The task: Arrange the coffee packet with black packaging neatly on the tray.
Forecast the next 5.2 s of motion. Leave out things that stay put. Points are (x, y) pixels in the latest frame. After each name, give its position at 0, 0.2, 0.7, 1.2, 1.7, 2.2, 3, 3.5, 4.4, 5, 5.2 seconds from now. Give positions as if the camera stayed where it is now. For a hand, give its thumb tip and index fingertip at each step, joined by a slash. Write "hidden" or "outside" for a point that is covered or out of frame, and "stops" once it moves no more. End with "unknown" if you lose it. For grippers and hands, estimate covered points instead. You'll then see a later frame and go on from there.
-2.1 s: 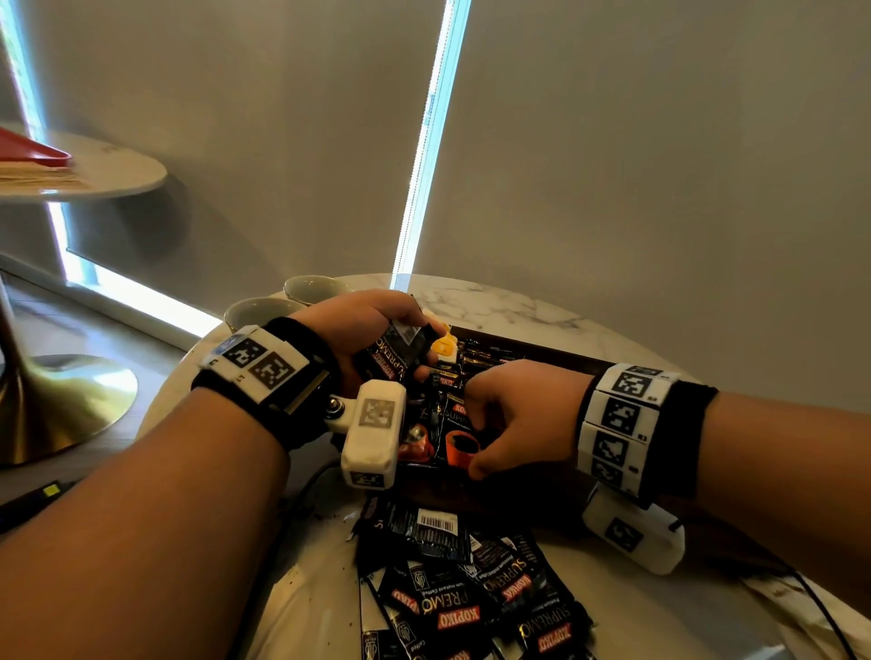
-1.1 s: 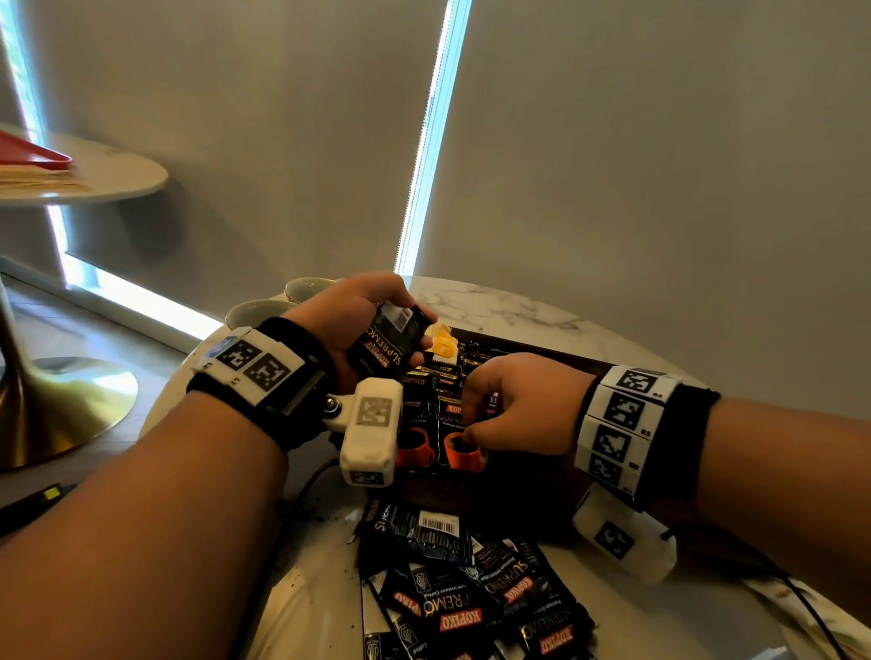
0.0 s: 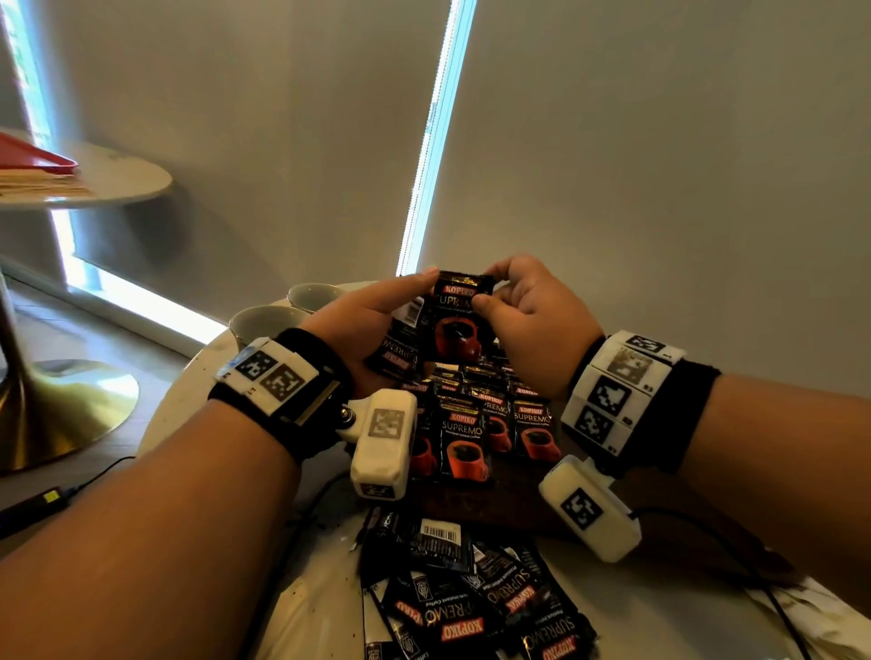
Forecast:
black coffee packet: (459, 318) (450, 328) (444, 397) (422, 441) (423, 448) stops
black coffee packet: (400, 340) (398, 348) (368, 303) (366, 296) (370, 300) (421, 320) (478, 438) (474, 467) (450, 457) stops
left hand: (443, 277)/(457, 309) (437, 312)/(448, 309) (379, 257)/(401, 269) (370, 253)/(406, 258) (370, 263)/(410, 263) (413, 301)/(442, 286) (406, 283)/(424, 301) (406, 282)/(425, 301) (407, 281)/(425, 300) (413, 294)/(430, 312) (415, 294)/(434, 311)
right hand: (475, 294)/(477, 281) (449, 321)/(478, 281) (447, 432)/(446, 375) (426, 492)/(406, 415) (418, 459)/(406, 414) (450, 366)/(450, 300) (490, 407)/(480, 400) (482, 429)/(482, 415) (457, 463)/(469, 450) (460, 436)/(466, 433) (480, 429)/(478, 429)

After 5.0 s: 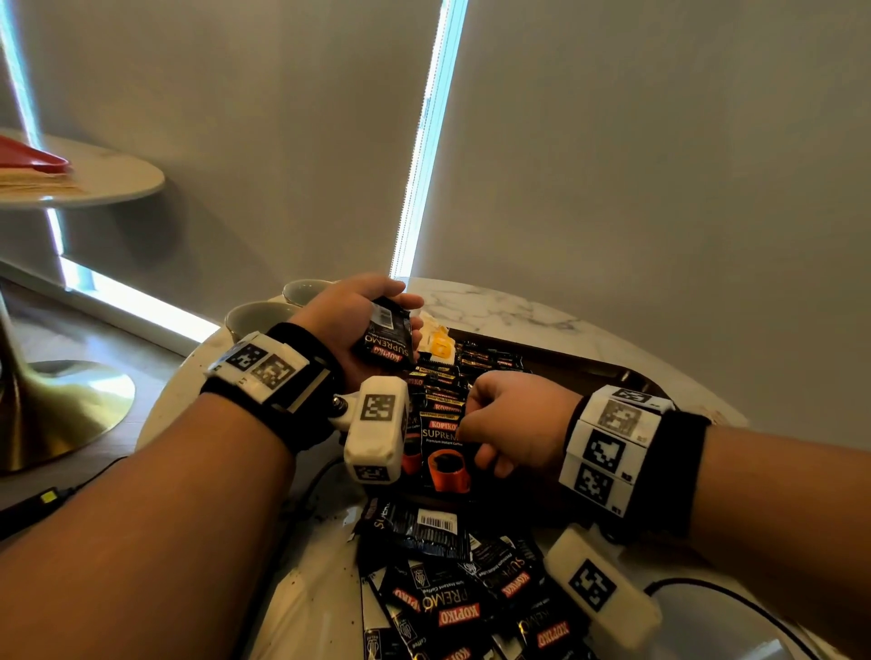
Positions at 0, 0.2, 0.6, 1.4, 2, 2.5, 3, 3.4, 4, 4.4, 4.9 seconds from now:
black coffee packet: (388, 332) (391, 331) (404, 332) (474, 341) (508, 406) (495, 418) (489, 423) stops
black coffee packet: hidden hidden hidden (435, 370) (423, 329) (421, 330) (424, 330) (438, 327) (453, 347) (469, 343) (553, 401)
left hand: (407, 289)/(425, 306) (410, 289)/(429, 305) (396, 301)/(438, 303) (456, 326)/(479, 336) (412, 308)/(455, 302) (412, 307)/(453, 306) (414, 309)/(455, 307) (426, 318)/(459, 308) (450, 335)/(464, 320) (462, 330)/(468, 343) (449, 300)/(462, 327)
right hand: (456, 429)/(462, 426) (475, 421)/(473, 422) (498, 384)/(497, 367) (493, 348)/(487, 353) (535, 415)/(534, 402) (518, 425)/(518, 420) (510, 415)/(514, 411) (510, 387)/(509, 371) (465, 358)/(461, 336) (484, 350)/(487, 341) (570, 390)/(562, 376)

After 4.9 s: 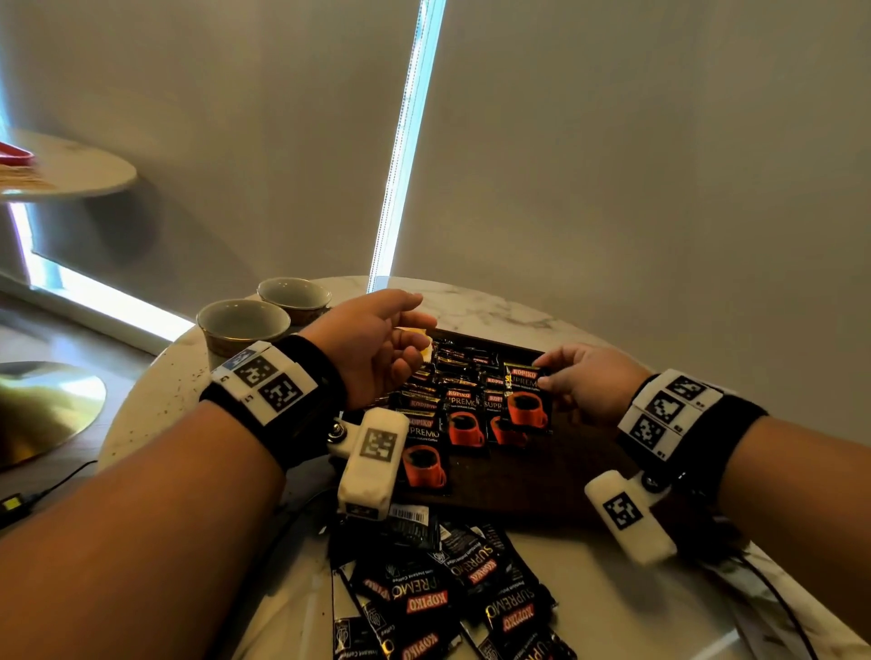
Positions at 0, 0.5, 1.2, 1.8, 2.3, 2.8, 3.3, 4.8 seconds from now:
black coffee packet: (524, 396) (510, 419) (511, 427) stops
bunch of black coffee packets: (427, 569) (427, 569) (427, 569) (415, 574) (432, 564) (490, 363) (454, 351) (400, 319)
bunch of black coffee packets: (510, 600) (510, 600) (510, 600) (510, 600) (510, 600) (510, 600) (510, 600) (512, 621)
left hand: (423, 298)/(436, 325) (417, 296)/(433, 320) (401, 284)/(417, 304) (369, 277)/(388, 293) (371, 277)/(390, 294) (396, 276)/(416, 305) (464, 307)/(488, 332) (401, 275)/(423, 308)
right hand: (542, 386)/(535, 373) (527, 406)/(518, 392) (510, 380)/(509, 373) outside/(357, 513) (432, 611)/(374, 521) (508, 389)/(502, 375) (432, 389)/(432, 353) outside/(465, 539)

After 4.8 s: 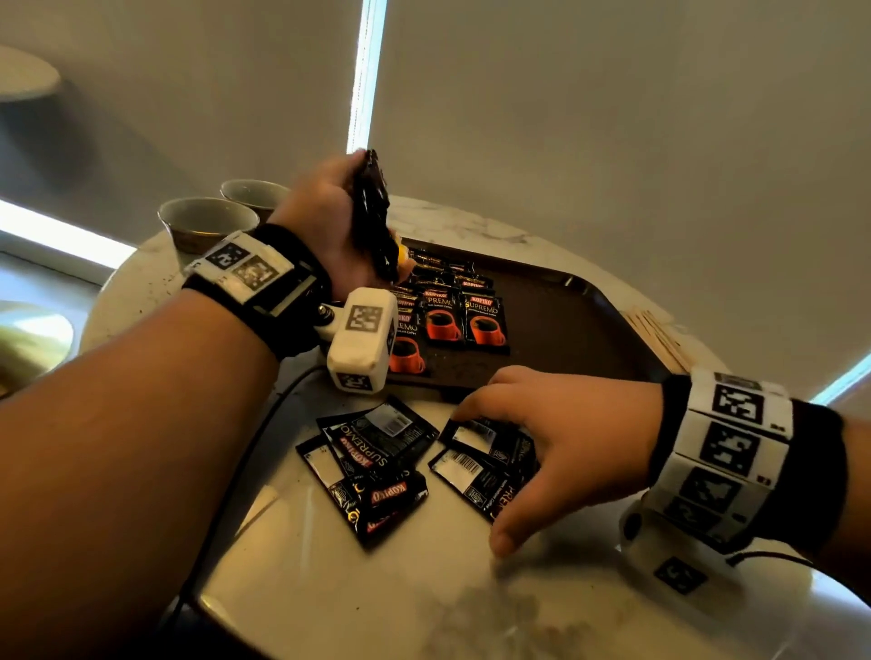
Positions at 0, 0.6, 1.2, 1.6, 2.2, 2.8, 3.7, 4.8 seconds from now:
bunch of black coffee packets: (373, 218) (379, 245) (418, 233) (387, 230) (359, 202) (353, 203) (484, 246) (473, 283)
bunch of black coffee packets: (483, 463) (492, 388) (450, 205) (399, 235) hidden hidden hidden hidden
bunch of black coffee packets: (370, 465) (370, 465) (370, 465) (370, 465) (360, 485) (386, 456) (541, 242) hidden
left hand: (371, 162)/(395, 197) (390, 229)/(385, 205) (445, 205)/(449, 191) (406, 204)/(406, 173) (362, 166)/(362, 150) (348, 168)/(360, 152) (530, 219)/(531, 183) (523, 243)/(536, 262)
right hand: (489, 543)/(442, 408) (499, 397)/(467, 387) (446, 227)/(423, 224) (419, 259)/(415, 232) (364, 567)/(286, 446) (402, 455)/(343, 437) (552, 260)/(563, 226) (529, 314)/(531, 271)

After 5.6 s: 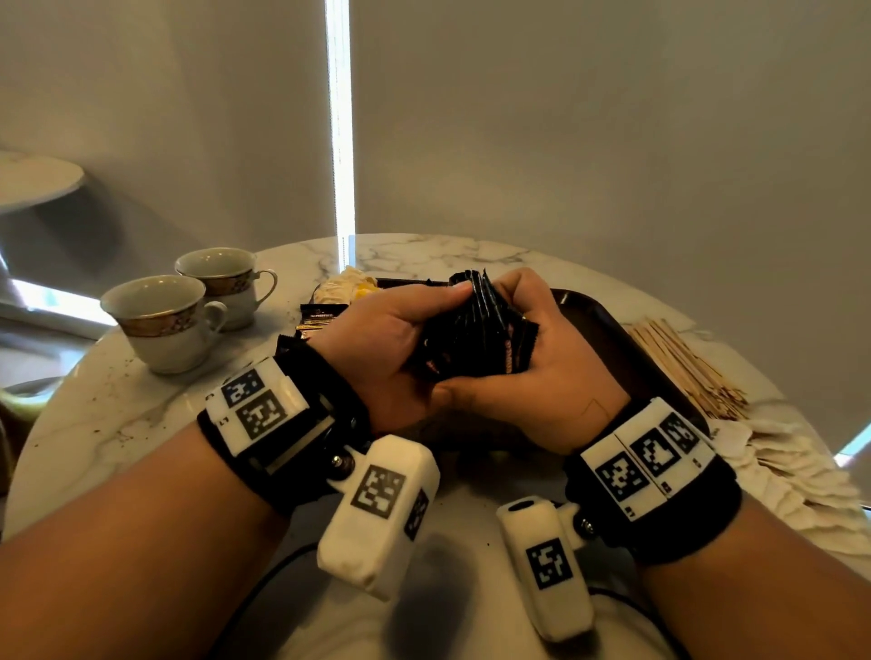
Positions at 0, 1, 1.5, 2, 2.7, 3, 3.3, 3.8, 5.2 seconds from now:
bunch of black coffee packets: (470, 331) (447, 328) (426, 301) (408, 314) (391, 291) (382, 288) (342, 264) (312, 259) (379, 301)
black coffee packet: hidden hidden (450, 279) (446, 288) (461, 306) (434, 313) (442, 322) (414, 361) (400, 375)
left hand: (469, 288)/(515, 311) (458, 310)/(496, 310) (443, 271)/(472, 279) (429, 288)/(454, 287) (432, 291)/(431, 250) (418, 300)/(427, 252) (368, 247)/(379, 229) (324, 230)/(327, 214) (396, 279)/(411, 261)
right hand: (435, 398)/(480, 314) (451, 375)/(458, 321) (472, 326)/(457, 290) (481, 330)/(466, 272) (494, 306)/(500, 296) (465, 334)/(465, 306) (466, 349)/(471, 330) (447, 385)/(447, 362) (459, 339)/(456, 277)

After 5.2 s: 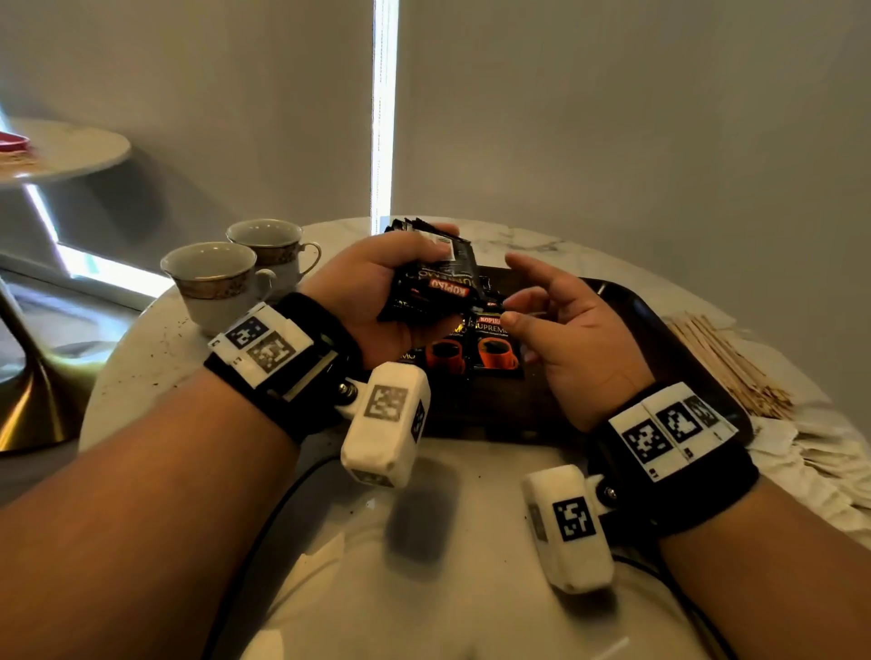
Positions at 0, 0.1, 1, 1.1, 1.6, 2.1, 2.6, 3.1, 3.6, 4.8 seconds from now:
bunch of black coffee packets: (429, 275) (439, 283) (411, 267) (405, 262) (407, 262) (404, 263) (411, 270) (416, 275) (442, 292) (378, 252)
black coffee packet: (449, 268) (462, 276) (543, 284) (537, 302) (507, 339) (498, 344) (496, 355) stops
black coffee packet: hidden hidden (422, 260) (415, 256) (416, 255) (414, 256) (420, 260) (425, 264) (464, 278) (492, 300)
left hand: (448, 253)/(462, 237) (462, 264)/(476, 255) (424, 239)/(435, 225) (414, 234)/(423, 220) (416, 235)/(423, 221) (415, 234)/(423, 221) (425, 225)/(432, 234) (432, 223)/(436, 238) (465, 261)/(488, 273) (393, 200)/(405, 225)
right hand: (505, 317)/(506, 255) (506, 316)/(511, 242) (545, 293)/(537, 289) (539, 309)/(534, 301) (530, 345)/(530, 331) (517, 353)/(522, 334) (525, 347)/(525, 330) (533, 325)/(532, 311) (497, 320)/(493, 259) (508, 322)/(508, 300)

